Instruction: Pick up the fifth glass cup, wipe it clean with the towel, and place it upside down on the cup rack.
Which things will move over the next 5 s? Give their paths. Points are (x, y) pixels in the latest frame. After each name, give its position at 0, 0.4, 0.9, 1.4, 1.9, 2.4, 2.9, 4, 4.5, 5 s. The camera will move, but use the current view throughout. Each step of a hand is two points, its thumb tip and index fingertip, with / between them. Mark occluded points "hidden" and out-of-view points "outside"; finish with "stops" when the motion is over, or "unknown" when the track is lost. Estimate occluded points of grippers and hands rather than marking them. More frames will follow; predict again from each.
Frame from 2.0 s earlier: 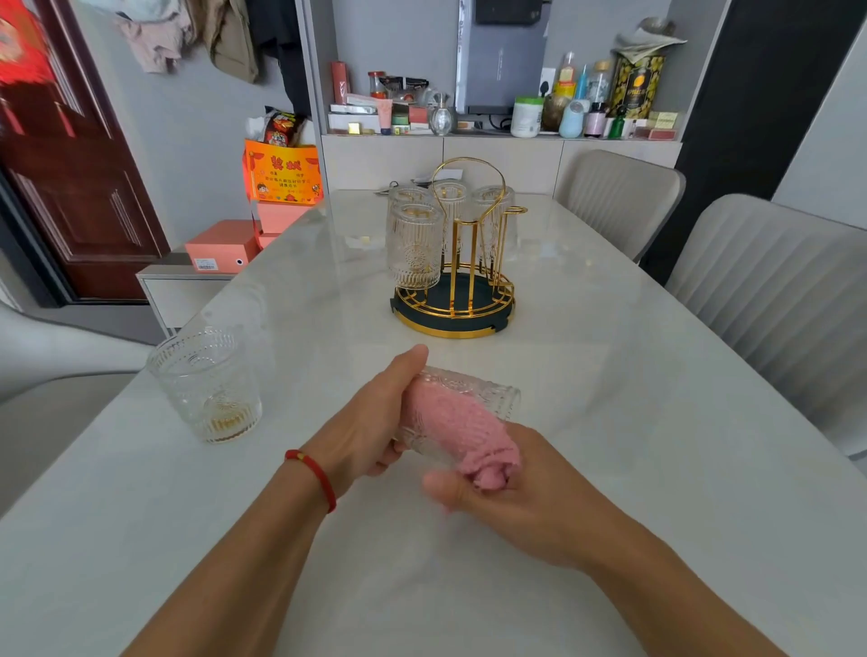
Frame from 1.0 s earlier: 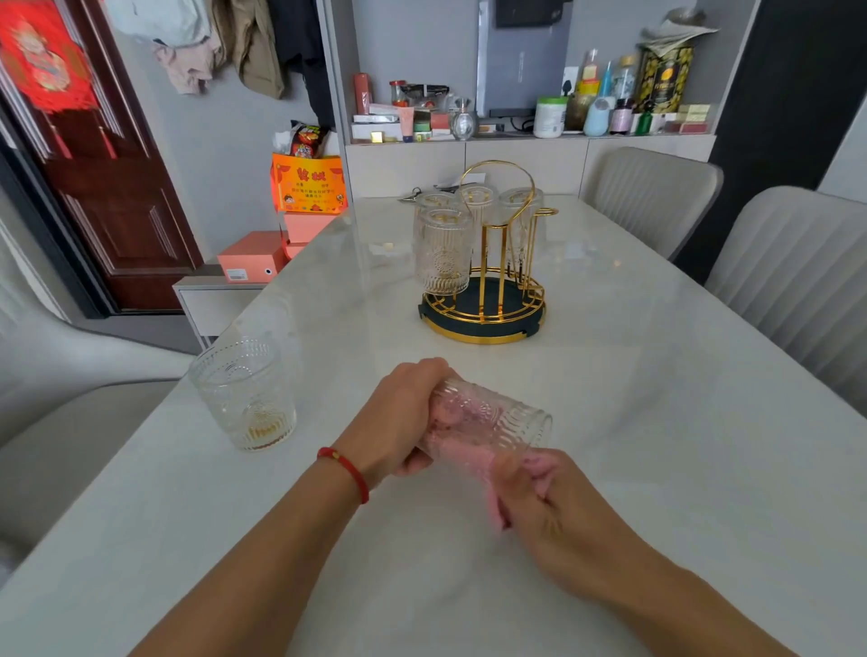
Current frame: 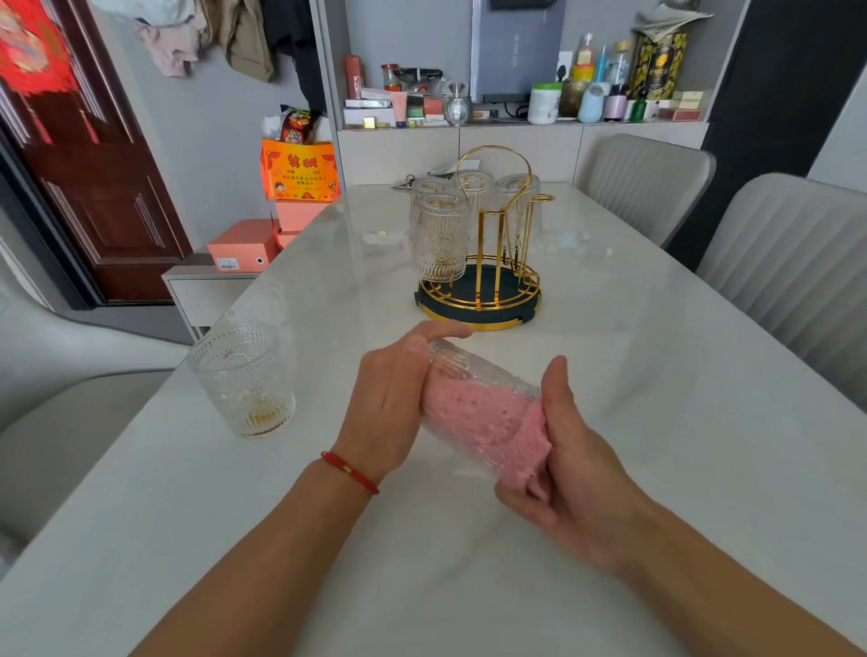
pink towel: (496, 425) (487, 443) (492, 441) (513, 417) (500, 430) (495, 436) (502, 443) (521, 422) (515, 426) (509, 434)
left hand: (416, 325)/(475, 333) (430, 341)/(460, 375) (435, 320)/(470, 395) (442, 330)/(480, 350) (414, 334)/(466, 354) (435, 341)/(470, 359) (445, 341)/(474, 379) (449, 337)/(484, 357) (416, 331)/(448, 347) (437, 347)/(465, 367)
right hand: (555, 354)/(488, 443) (516, 393)/(480, 490) (500, 405)/(498, 487) (577, 345)/(515, 428) (555, 366)/(475, 418) (532, 370)/(489, 463) (534, 374)/(514, 484) (561, 343)/(504, 430) (551, 355)/(535, 420) (533, 365)/(538, 472)

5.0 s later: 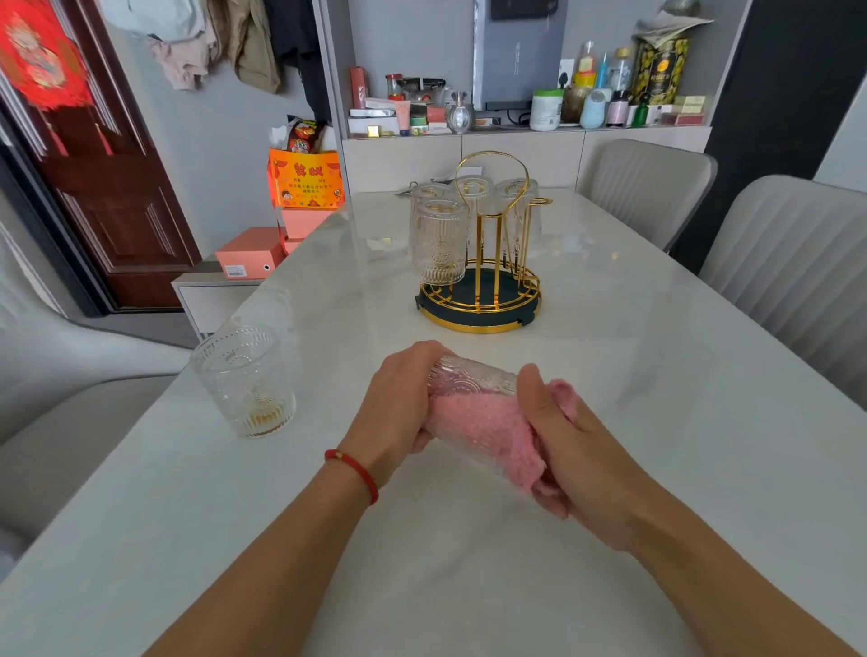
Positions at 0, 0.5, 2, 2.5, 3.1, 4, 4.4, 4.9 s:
clear patterned glass cup: (480, 410) (492, 402) (485, 401) (489, 403) (467, 391) (462, 385) (458, 387) (479, 402)
pink towel: (501, 431) (514, 420) (520, 422) (520, 426) (524, 404) (545, 389) (526, 401) (537, 400)
left hand: (434, 347)/(461, 368) (439, 342)/(466, 346) (447, 354)/(479, 367) (454, 348)/(488, 363) (405, 332)/(444, 342) (419, 358)/(444, 383) (421, 355)/(447, 369) (433, 359)/(450, 376)
right hand: (524, 363)/(530, 469) (553, 348)/(534, 404) (548, 338)/(496, 432) (543, 353)/(518, 466) (580, 340)/(539, 385) (580, 327)/(503, 373) (532, 360)/(490, 340) (520, 384)/(525, 419)

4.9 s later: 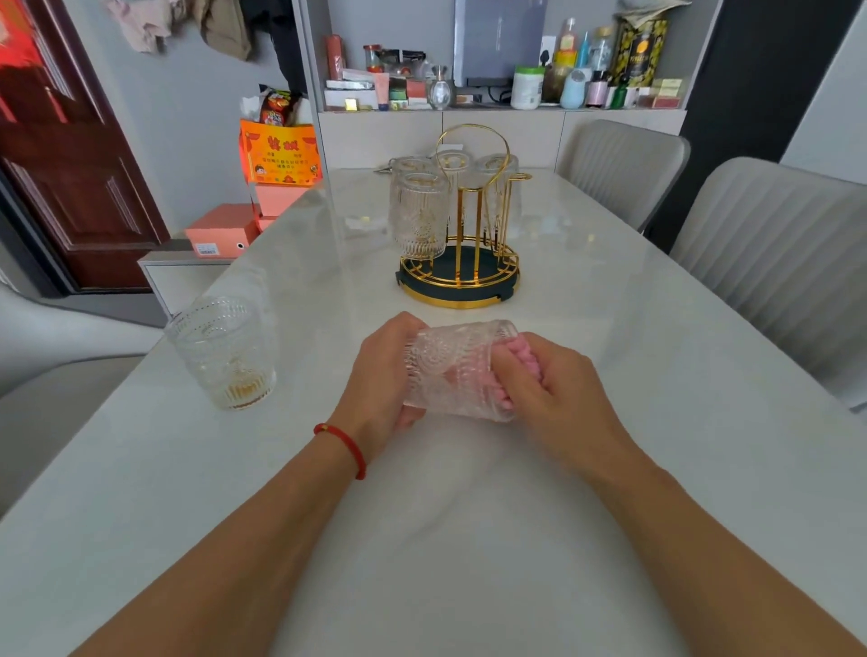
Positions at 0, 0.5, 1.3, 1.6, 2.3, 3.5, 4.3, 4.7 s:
clear patterned glass cup: (459, 370) (469, 378) (467, 362) (474, 364) (466, 363) (464, 349) (469, 362) (464, 359)
pink towel: (515, 366) (525, 370) (529, 365) (544, 354) (536, 360) (532, 357) (540, 351) (540, 351)
left hand: (414, 329)/(430, 345) (423, 336)/(438, 360) (425, 322)/(431, 364) (431, 322)/(461, 385) (425, 329)/(434, 389) (419, 311)/(449, 375) (425, 321)/(415, 375) (419, 324)/(417, 384)
right hand: (499, 351)/(503, 384) (502, 378)/(492, 374) (501, 360)/(498, 358) (517, 343)/(513, 352) (515, 344)/(502, 355) (514, 333)/(514, 352) (515, 335)/(515, 335) (513, 339)/(509, 334)

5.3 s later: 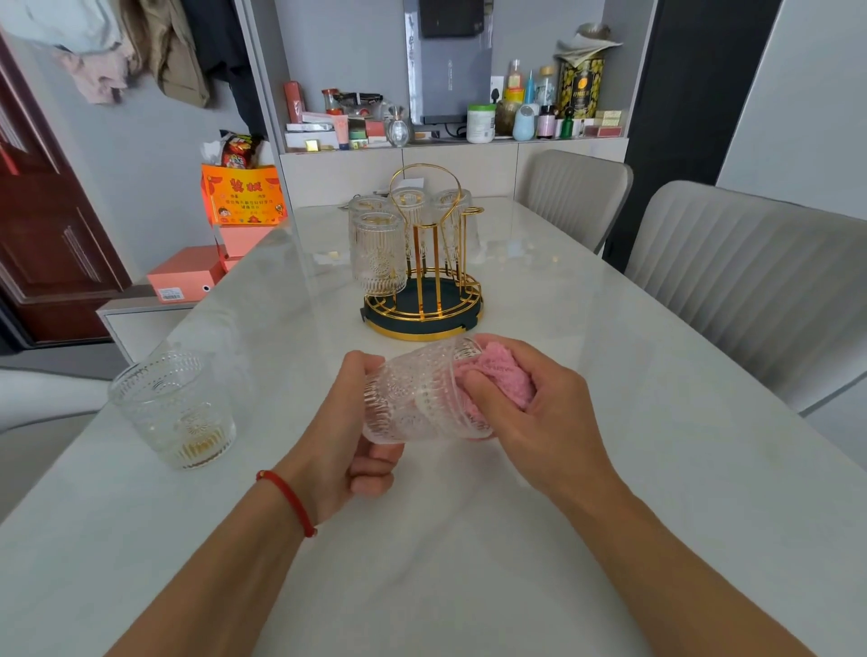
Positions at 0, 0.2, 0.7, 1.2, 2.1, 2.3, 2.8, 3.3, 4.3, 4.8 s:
clear patterned glass cup: (424, 392) (422, 382) (428, 389) (426, 394) (433, 412) (435, 407) (448, 364) (405, 366) (451, 290) (487, 164)
pink towel: (497, 378) (496, 382) (500, 383) (497, 382) (497, 382) (504, 375) (516, 374) (495, 346) (529, 291) (564, 351)
left hand: (381, 368)/(376, 415) (373, 347)/(391, 402) (386, 361)/(380, 414) (384, 366)/(371, 419) (400, 379)/(381, 433) (395, 363)/(400, 434) (397, 328)/(425, 364) (447, 391)/(404, 334) (508, 314)/(467, 276) (506, 134)/(475, 151)
right hand: (469, 371)/(473, 340) (469, 370)/(468, 362) (469, 373)/(476, 345) (463, 380)/(471, 339) (465, 388)/(472, 336) (470, 375)/(482, 336) (477, 371)/(487, 352) (483, 356)/(471, 336) (520, 295)/(505, 296) (588, 319)/(554, 322)

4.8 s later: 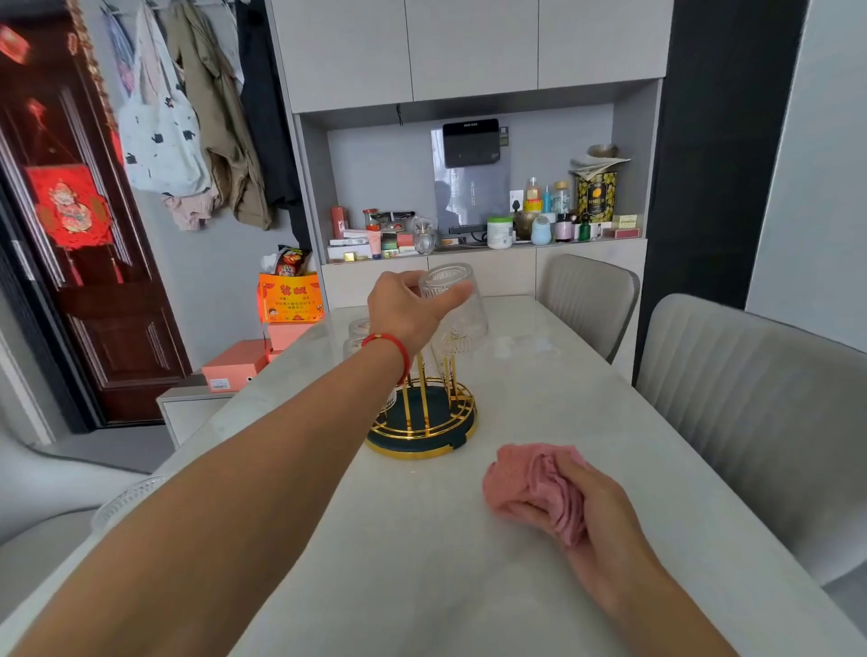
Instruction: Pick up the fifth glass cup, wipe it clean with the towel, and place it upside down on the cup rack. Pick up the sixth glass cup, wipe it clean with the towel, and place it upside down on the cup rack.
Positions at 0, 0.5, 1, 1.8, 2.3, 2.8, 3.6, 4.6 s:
clear patterned glass cup: (454, 303) (462, 341) (454, 362) stops
clear patterned glass cup: (129, 504) (129, 504) (129, 504) (129, 504) (157, 533) (339, 509) (422, 502) (453, 505)
pink towel: (535, 488) (533, 500) (510, 505) (340, 583) (305, 579) (372, 503) hidden (487, 521)
left hand: (468, 279)/(446, 290) (480, 319)/(442, 331) (482, 390)/(467, 375) (311, 501)/(330, 523) (182, 575)/(118, 528) (349, 532)/(342, 501) (412, 529)/(396, 483) (406, 504)/(418, 542)
right hand: (558, 454)/(526, 454) (522, 472)/(529, 476) (522, 465)/(505, 475) (383, 481)/(322, 513) (347, 526)/(306, 526) (412, 456)/(359, 462) unknown

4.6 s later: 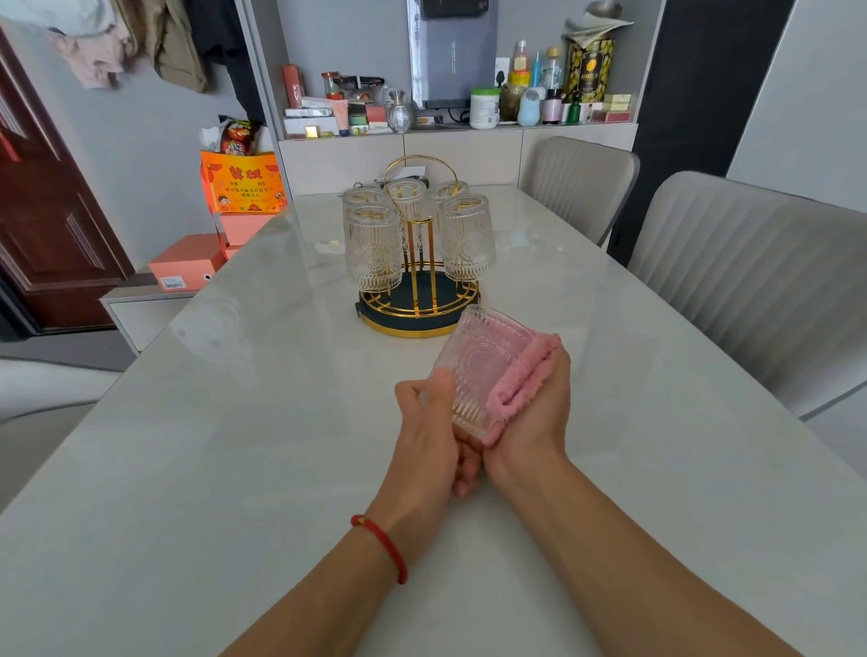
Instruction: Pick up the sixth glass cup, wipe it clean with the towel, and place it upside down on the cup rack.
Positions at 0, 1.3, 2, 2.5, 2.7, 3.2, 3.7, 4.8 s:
clear patterned glass cup: (484, 368) (480, 368) (477, 373) (486, 367) (481, 363) (453, 347) (453, 352) (457, 342)
pink towel: (522, 379) (532, 375) (530, 379) (533, 384) (528, 380) (484, 383) (499, 390) (508, 377)
left hand: (444, 366)/(451, 402) (432, 359)/(477, 438) (444, 370)/(494, 446) (432, 365)/(474, 446) (426, 361)/(484, 445) (472, 385)/(432, 389) (428, 355)/(447, 449) (423, 351)/(493, 434)
right hand: (545, 340)/(481, 333) (539, 326)/(496, 331) (527, 327)/(484, 339) (538, 345)/(496, 351) (533, 339)/(485, 342) (499, 319)/(453, 340) (485, 321)/(440, 355) (522, 316)/(460, 316)

